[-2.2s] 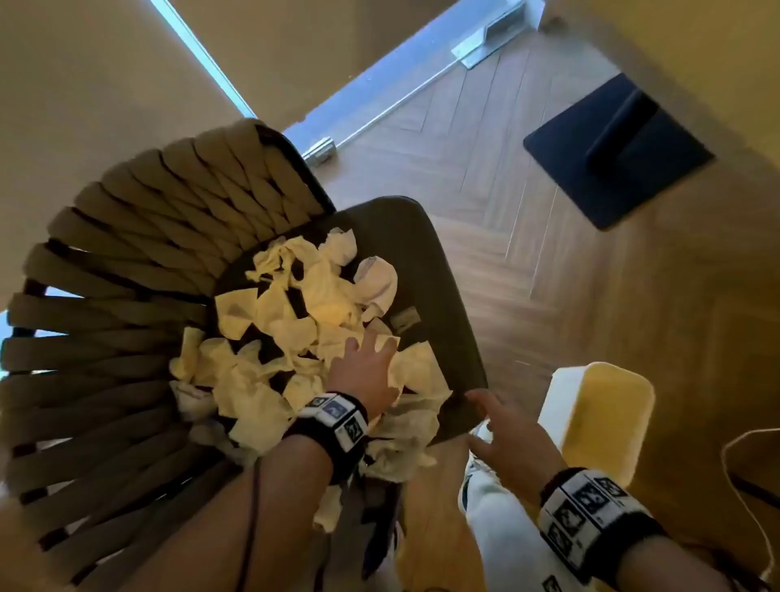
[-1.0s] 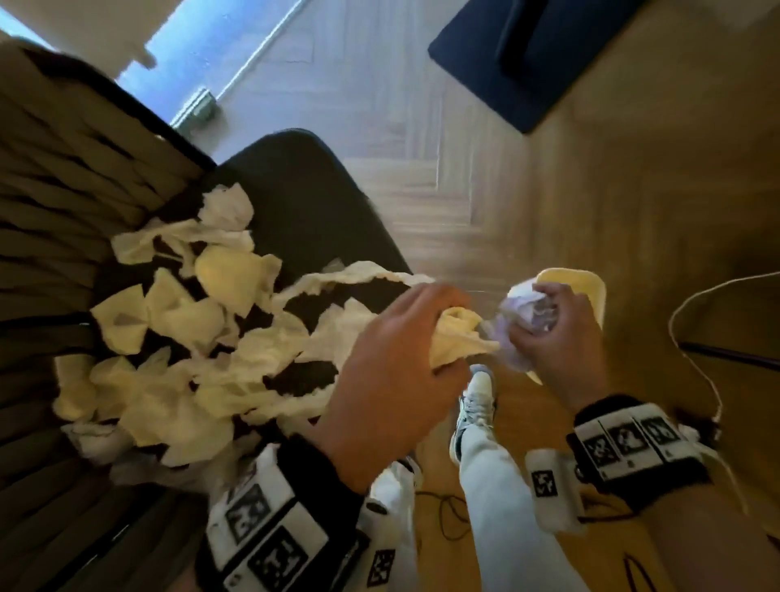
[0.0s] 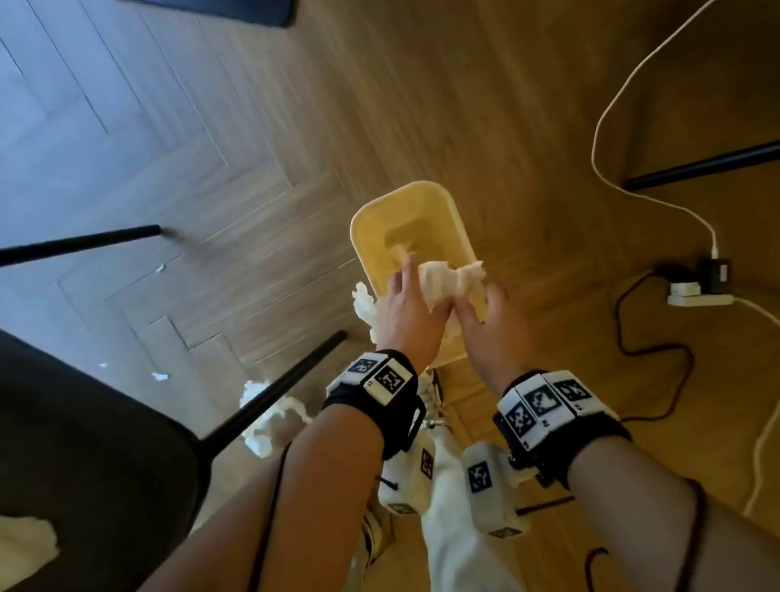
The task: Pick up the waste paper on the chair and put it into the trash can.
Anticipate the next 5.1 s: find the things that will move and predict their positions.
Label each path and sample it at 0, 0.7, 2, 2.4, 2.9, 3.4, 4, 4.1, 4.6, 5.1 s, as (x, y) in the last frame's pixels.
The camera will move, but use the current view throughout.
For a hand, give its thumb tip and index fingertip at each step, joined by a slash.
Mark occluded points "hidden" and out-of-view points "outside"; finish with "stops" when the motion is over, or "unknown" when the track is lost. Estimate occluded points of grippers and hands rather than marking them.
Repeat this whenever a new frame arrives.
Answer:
wad of cream tissue: (447, 282) (421, 269) (421, 269) hidden hidden hidden hidden hidden hidden hidden
twisted tissue strip: (266, 413) (266, 413) (338, 427) (394, 340) hidden hidden hidden hidden hidden hidden
triangular tissue piece: (24, 547) (24, 547) (24, 547) (24, 547) (24, 547) (24, 547) outside outside outside outside
left hand: (450, 295)/(416, 252) (361, 472)/(365, 474) (381, 414)/(381, 405) (363, 382)/(353, 340) (284, 440)/(281, 426) (98, 511)/(100, 498) outside outside outside outside
right hand: (457, 292)/(477, 264) (384, 445)/(387, 448) (335, 397)/(343, 364) (412, 306)/(412, 287) (371, 318)/(384, 302) (312, 333)/(323, 310) outside outside outside outside

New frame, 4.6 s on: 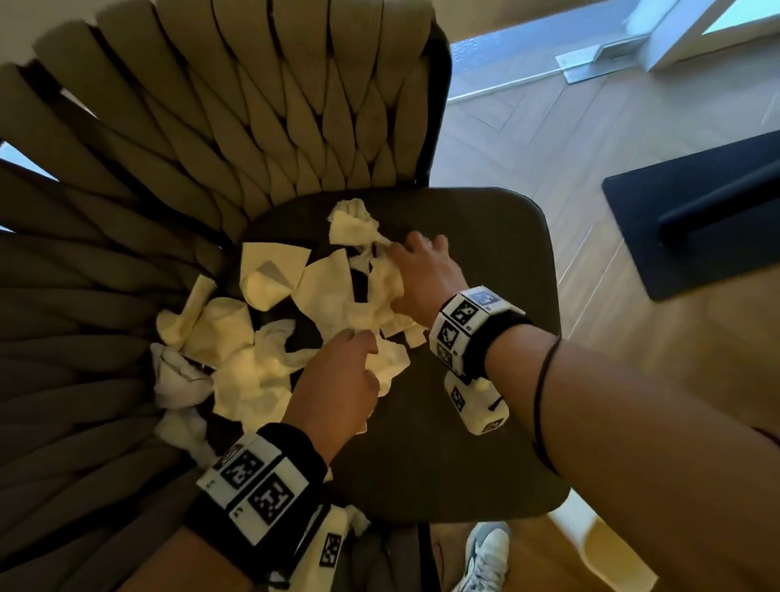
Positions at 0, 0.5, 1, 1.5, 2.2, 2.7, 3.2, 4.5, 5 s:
large crumpled tissue: (384, 281) (608, 378) outside (696, 527) (758, 563) hidden hidden hidden hidden
triangular tissue piece: (385, 363) (523, 405) outside (659, 543) hidden hidden hidden hidden hidden
small paper scrap: (500, 353) (500, 353) (500, 353) (500, 353) (500, 353) (542, 388) (471, 364) hidden hidden
wrinkled tissue: (365, 381) (365, 381) (365, 381) (365, 381) (365, 381) (365, 381) (377, 372) (456, 372) (459, 377)
flattened paper cup: (327, 290) (327, 290) (327, 290) (327, 290) (327, 290) (327, 290) (327, 290) (327, 290) (368, 277)
left hand: (372, 362)/(379, 337) (544, 410)/(558, 404) outside (676, 564)/(679, 540) (644, 463)/(632, 459) (548, 384)/(547, 389) (418, 342)/(392, 284) (477, 396)/(473, 374) (380, 283)/(355, 231)
right hand: (394, 301)/(387, 246) (589, 383)/(627, 368) outside (683, 555)/(683, 543) (630, 490)/(625, 480) (576, 380)/(560, 375) (473, 328)/(455, 342) (480, 336)/(440, 347) (480, 360)/(468, 353)

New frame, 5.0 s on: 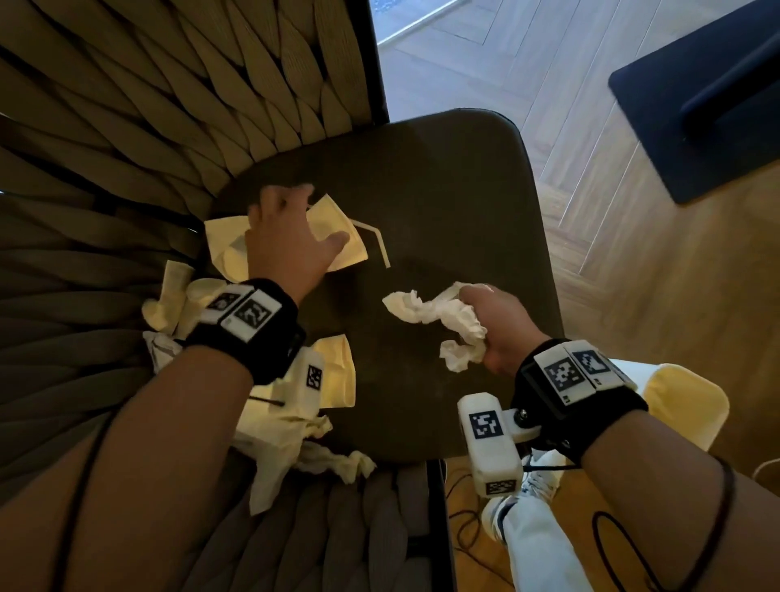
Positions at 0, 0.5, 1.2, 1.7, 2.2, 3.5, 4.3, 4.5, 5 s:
wrinkled tissue: (448, 320) (461, 318) (490, 347) (501, 365) (508, 367) hidden hidden hidden hidden
flattened paper cup: (335, 234) (352, 270) (350, 292) (362, 309) (392, 309) (753, 452) hidden hidden hidden
bent white straw: (368, 228) (371, 227) (391, 266) (380, 249) (387, 227) hidden hidden hidden hidden
dented paper cup: (227, 244) (227, 244) (227, 244) (227, 244) (227, 244) (227, 244) (227, 244) (244, 246) (241, 248)
squashed paper cup: (242, 349) (242, 349) (242, 349) (242, 349) (242, 349) (242, 349) (242, 349) (242, 349) (207, 313)
left hand: (343, 238)/(308, 189) (354, 244)/(349, 220) (369, 263)/(368, 247) (379, 285)/(370, 273) (417, 272)/(412, 264) (706, 456)/(699, 451) (339, 408)/(339, 360) (323, 381)/(319, 339) (186, 326)/(169, 313)
right hand: (456, 298)/(446, 294) (460, 271)/(456, 293) (500, 305)/(495, 320) (523, 326)/(518, 340) (533, 327)/(530, 340) (707, 462)/(698, 468) (367, 320)/(364, 289) (254, 249)/(286, 216) (249, 259)/(266, 235)

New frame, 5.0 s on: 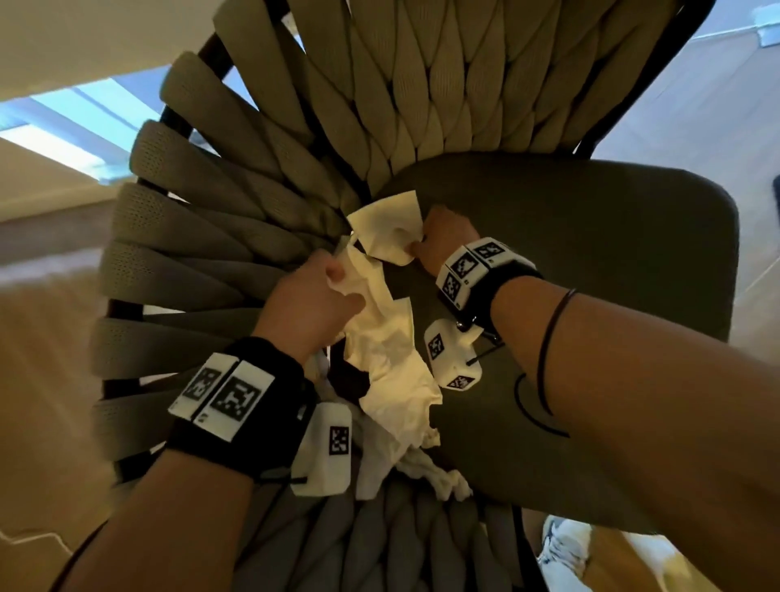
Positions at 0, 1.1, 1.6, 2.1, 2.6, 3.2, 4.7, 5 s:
dented paper cup: (389, 227) (520, 263) (542, 301) (533, 306) (522, 329) (561, 365) hidden hidden
squashed paper cup: (361, 283) (493, 254) (494, 266) (529, 293) (520, 317) (559, 351) hidden hidden
crushed paper cup: (400, 385) hidden hidden hidden (423, 387) (504, 399) hidden hidden
crumpled white paper with dark lines: (319, 315) (319, 315) (319, 315) (319, 315) (319, 315) (319, 315) (319, 315) (340, 323)
left hand: (360, 294)/(343, 275) (525, 261)/(498, 234) (539, 284)/(523, 261) (530, 277)/(520, 258) (415, 396)/(402, 306) (479, 369)/(472, 353) outside (526, 322)/(492, 304)
right hand: (410, 244)/(429, 226) (532, 294)/(535, 279) (542, 301)/(611, 233) (556, 307)/(569, 281) (547, 330)/(561, 290) (595, 370)/(607, 333) outside (674, 440)/(660, 417)

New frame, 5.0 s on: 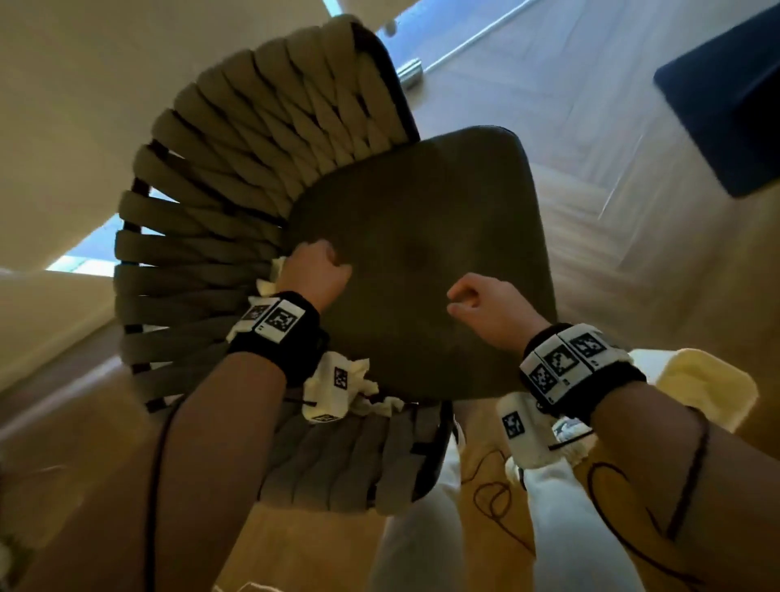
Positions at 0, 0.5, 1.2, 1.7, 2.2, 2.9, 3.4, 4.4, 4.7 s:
stained crushed paper cup: (273, 275) (290, 275) (333, 270) (354, 251) (406, 235) (430, 268) (441, 283) (775, 409) (759, 453)
crumpled white paper with dark lines: (277, 312) (300, 312) (335, 312) (351, 295) (367, 284) hidden hidden (717, 365) (722, 417)
long crumpled tissue: (363, 388) (363, 388) (363, 388) (363, 388) (363, 388) (356, 391) (360, 402) outside (776, 409)
left hand: (350, 266)/(335, 263) (320, 297)/(286, 270) (331, 279)/(334, 260) (349, 238)/(347, 231) (378, 285)/(364, 265) (354, 404)/(362, 382) (339, 422)/(342, 413) (774, 401)/(749, 367) (779, 441)/(751, 412)
right hand: (448, 304)/(448, 295) (356, 306)/(357, 299) (331, 274)/(338, 258) (359, 256)/(363, 249) (408, 234)/(416, 226) (432, 268)/(443, 261) (448, 282)/(457, 274) (732, 412)/(736, 407) (719, 454)/(712, 465)

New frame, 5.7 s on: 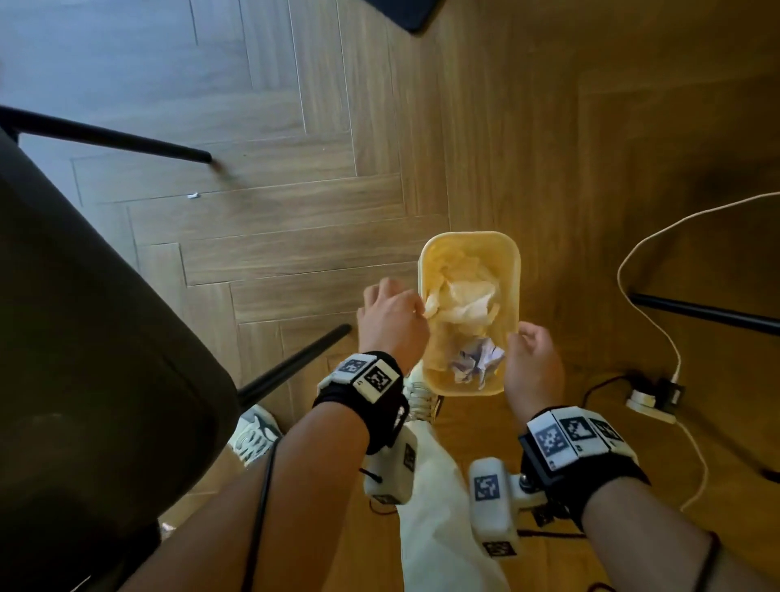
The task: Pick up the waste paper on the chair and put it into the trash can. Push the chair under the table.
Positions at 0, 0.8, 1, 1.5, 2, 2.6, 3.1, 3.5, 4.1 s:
woven-back chair with dark seat: (79, 391) (79, 391) (79, 391) (79, 391) (79, 391) (37, 372) (51, 359) (80, 320) (122, 145)
left hand: (419, 311)/(426, 307) (466, 357)/(471, 341) (329, 412)/(343, 412) unknown
right hand: (514, 333)/(516, 321) (509, 339)/(501, 348) (440, 365)/(435, 378) unknown

